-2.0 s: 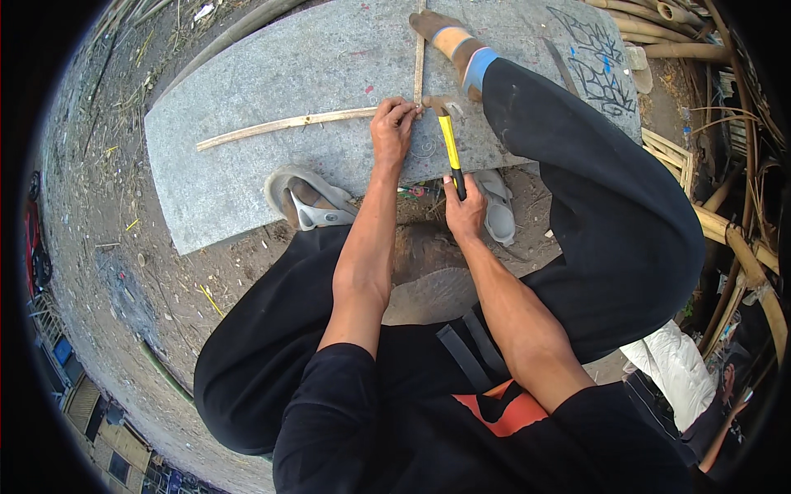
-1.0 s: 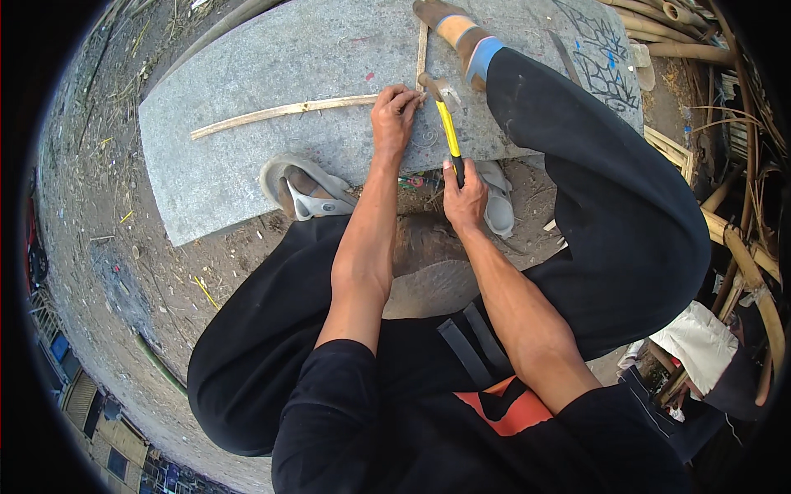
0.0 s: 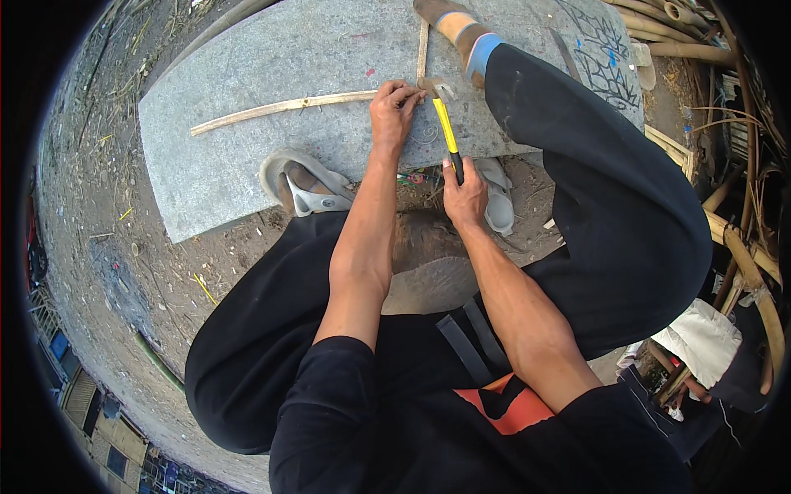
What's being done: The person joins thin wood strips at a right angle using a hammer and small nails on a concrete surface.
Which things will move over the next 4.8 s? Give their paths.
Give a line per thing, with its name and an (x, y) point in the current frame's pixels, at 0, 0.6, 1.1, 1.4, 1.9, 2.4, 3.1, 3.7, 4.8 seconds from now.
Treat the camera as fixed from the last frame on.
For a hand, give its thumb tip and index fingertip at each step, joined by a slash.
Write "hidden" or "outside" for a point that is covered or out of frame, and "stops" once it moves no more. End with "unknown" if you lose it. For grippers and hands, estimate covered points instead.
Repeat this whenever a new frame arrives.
yellow-handled claw hammer: (447, 128) (449, 129) (449, 129) (449, 134) (449, 125) (469, 117) (450, 126) stops
left hand: (421, 95)/(416, 89) (421, 96)/(416, 89) (422, 95)/(416, 89) (422, 95)/(416, 88) (422, 95)/(416, 89) (423, 98)/(416, 88) (401, 88)/(398, 69) (400, 87)/(388, 58) (401, 86)/(387, 58)
right hand: (445, 161)/(457, 171) (446, 161)/(458, 169) (445, 162)/(457, 172) (446, 163)/(458, 172) (446, 159)/(457, 168) (456, 145)/(465, 156) (445, 160)/(456, 171) stops

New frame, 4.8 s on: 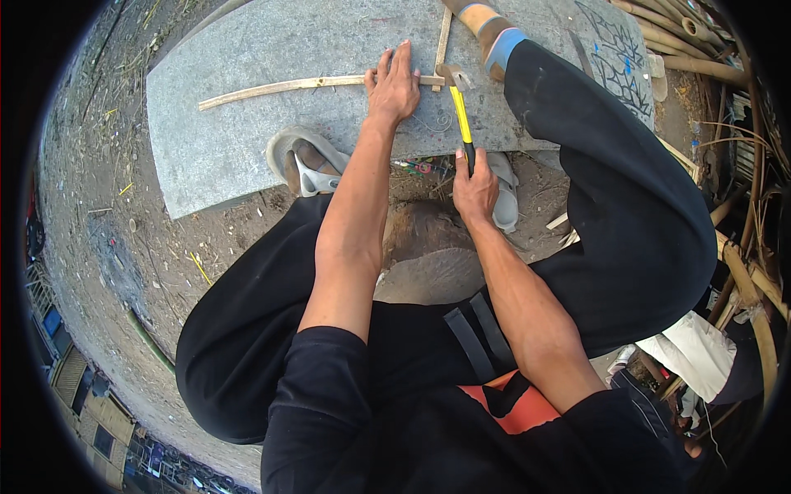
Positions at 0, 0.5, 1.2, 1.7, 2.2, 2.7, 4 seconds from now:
yellow-handled claw hammer: (463, 119) (462, 128) (467, 120) (472, 101) (493, 102) outside hidden
left hand: (417, 74)/(405, 45) (416, 72)/(406, 44) (416, 74)/(405, 46) (418, 76)/(419, 53) (420, 107)/(441, 69) (289, 94)/(284, 67) (102, 222)/(88, 148)
right hand: (460, 152)/(470, 161) (459, 158)/(469, 160) (461, 154)/(469, 159) (462, 135)/(470, 148) (475, 130)/(478, 146) (475, 1)/(467, 31) unknown

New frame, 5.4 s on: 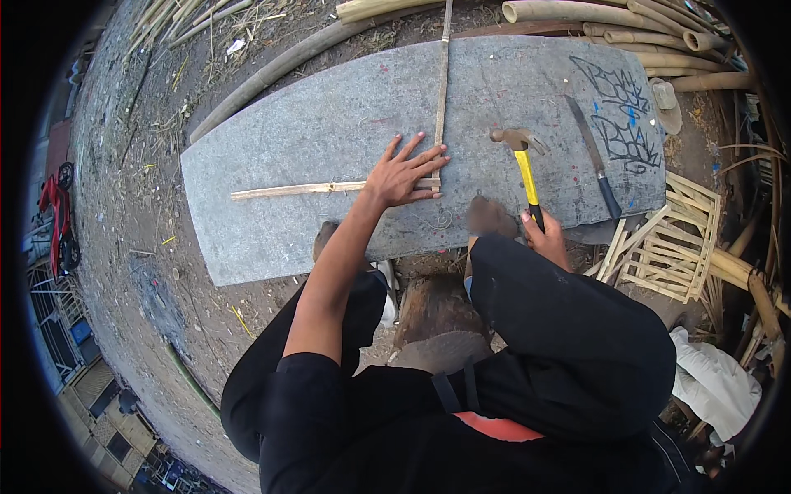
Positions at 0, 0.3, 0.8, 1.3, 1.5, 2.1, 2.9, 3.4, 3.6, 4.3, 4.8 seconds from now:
yellow-handled claw hammer: (528, 182) (521, 176) (518, 176) (494, 138) (478, 137) (474, 127) (612, 63) (500, 14) (497, 19) (463, 92) (461, 97)
pale wood strip with a middle knot: (331, 186) (331, 186) (331, 186) (331, 186) (368, 187) (355, 181) (427, 170) (416, 169) (425, 160) (442, 246) (442, 244)
thin greyish wood strip: (442, 82) (442, 82) (442, 82) (424, 65) (424, 64) (386, 67) (212, 75) (318, 102) (320, 120) (331, 151) (334, 153)
left hand: (436, 199)/(447, 158) (443, 194)/(447, 152) (460, 177)/(456, 136) (414, 135)/(440, 120) (429, 137)/(445, 120) (413, 114)/(426, 110) (341, 17)/(342, 3) (413, 98)/(408, 97) (412, 109)/(406, 108) (400, 144)/(410, 132) (399, 149)/(411, 134)
right hand: (522, 215)/(524, 228) (518, 211)/(520, 224) (512, 212)/(515, 226) (472, 187)/(484, 191) (446, 179)/(461, 181) (431, 159)/(448, 159) (559, 54)/(578, 71) (455, 40)/(484, 40) (454, 41)/(479, 39) (437, 141)/(456, 132) (433, 147)/(453, 137)

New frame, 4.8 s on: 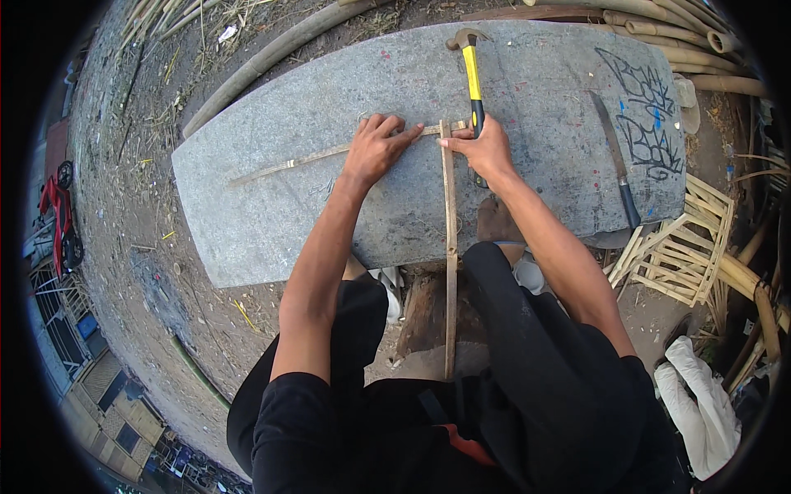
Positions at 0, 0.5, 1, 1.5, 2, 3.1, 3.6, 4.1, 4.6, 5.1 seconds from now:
yellow-handled claw hammer: (475, 86) (483, 79) (503, 41) (494, 55) (491, 58) (488, 60) (487, 57) (486, 56) (485, 56) (496, 89)
pale wood strip with a middle knot: (451, 251) (452, 243) (456, 180) (451, 192) stops
thin greyish wood strip: (331, 152) (333, 151) (321, 99) (328, 111) (330, 104) stops
left hand: (404, 143)/(418, 126) (405, 139)/(423, 127) (390, 86)/(420, 79) (388, 105)/(418, 89) (390, 95)/(418, 79) (452, 272)/(440, 263) (452, 270)/(446, 265) (414, 230)/(409, 244) (458, 120)/(432, 74) (458, 121)/(426, 74)
right hand: (442, 142)/(465, 131) (445, 130)/(470, 119) (459, 63)/(480, 60) (452, 92)/(478, 84) (452, 97)/(477, 90) (452, 93)/(478, 87) (449, 94)/(475, 87) (450, 96)/(475, 89) (451, 95)/(474, 91) (496, 127)/(510, 136)

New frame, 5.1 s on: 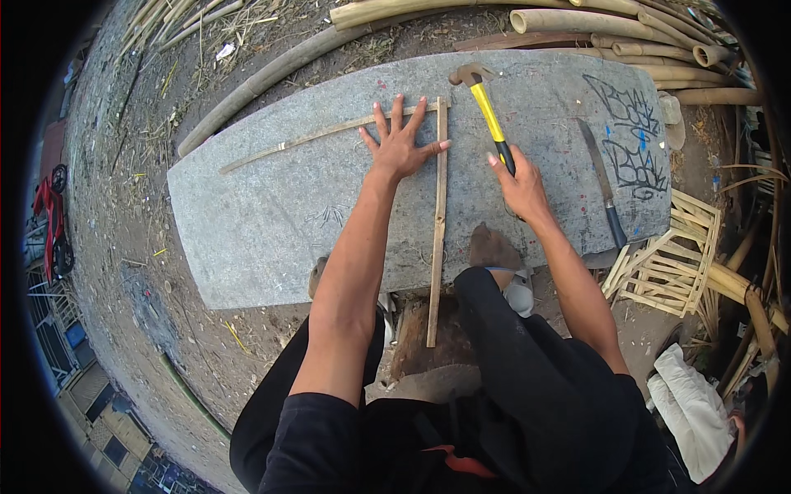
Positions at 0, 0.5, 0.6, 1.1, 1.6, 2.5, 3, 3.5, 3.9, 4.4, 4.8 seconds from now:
yellow-handled claw hammer: (489, 119) (456, 118) (452, 118) (456, 118) (449, 130) (452, 132) (451, 132) (453, 131) (452, 131) (460, 131) (459, 130)
left hand: (452, 150)/(422, 103) (452, 148)/(421, 101) (450, 148)/(422, 102) (452, 147)/(423, 102) (448, 145)/(422, 100) (448, 133)/(423, 95) (416, 113)/(423, 98) (421, 113)/(422, 99) stops
right hand: (489, 156)/(502, 164) (438, 172)/(463, 156) (438, 172)/(462, 157) (440, 170)/(463, 156) (441, 180)/(462, 169) (440, 178)/(462, 174) (439, 180)/(461, 173) (439, 180)/(460, 173) (440, 182)/(460, 173) (439, 180)/(463, 178) (438, 180)/(460, 170)

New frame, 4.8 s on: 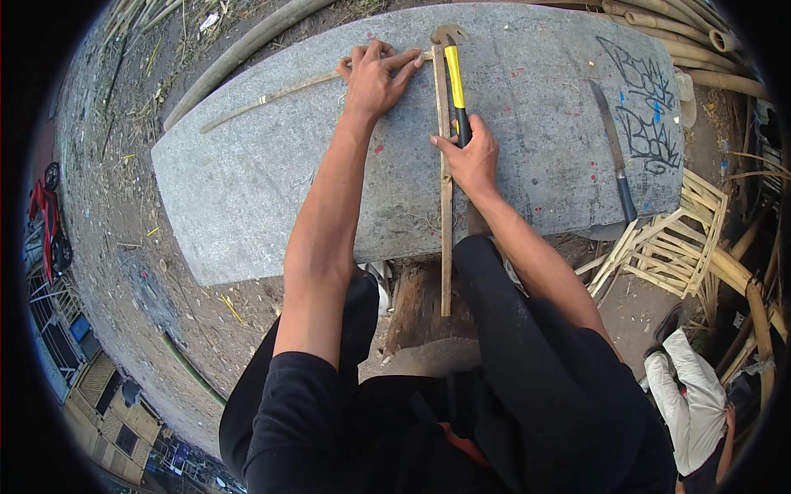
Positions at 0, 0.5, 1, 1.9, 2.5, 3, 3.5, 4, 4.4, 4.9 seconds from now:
yellow-handled claw hammer: (456, 86) (464, 84) (480, 97) (484, 89) (492, 71) (492, 84) (521, 77) (514, 75) (519, 80) (519, 80)
left hand: (418, 68)/(414, 54) (440, 84)/(420, 57) (446, 86)/(421, 57) (448, 85)/(397, 48) (448, 86)/(396, 50) (448, 85)/(407, 49) (449, 86)/(419, 52) (448, 84)/(416, 48) (445, 86)/(412, 50) (437, 83)/(409, 49)
right hand: (433, 139)/(457, 129) (445, 127)/(468, 132) (478, 138)/(491, 136) (482, 125)/(494, 129) (489, 111)/(501, 120) (479, 124)/(481, 132) (536, 110)/(548, 94) (524, 103)/(537, 81) (435, 55)/(450, 53) (431, 54)/(442, 53)

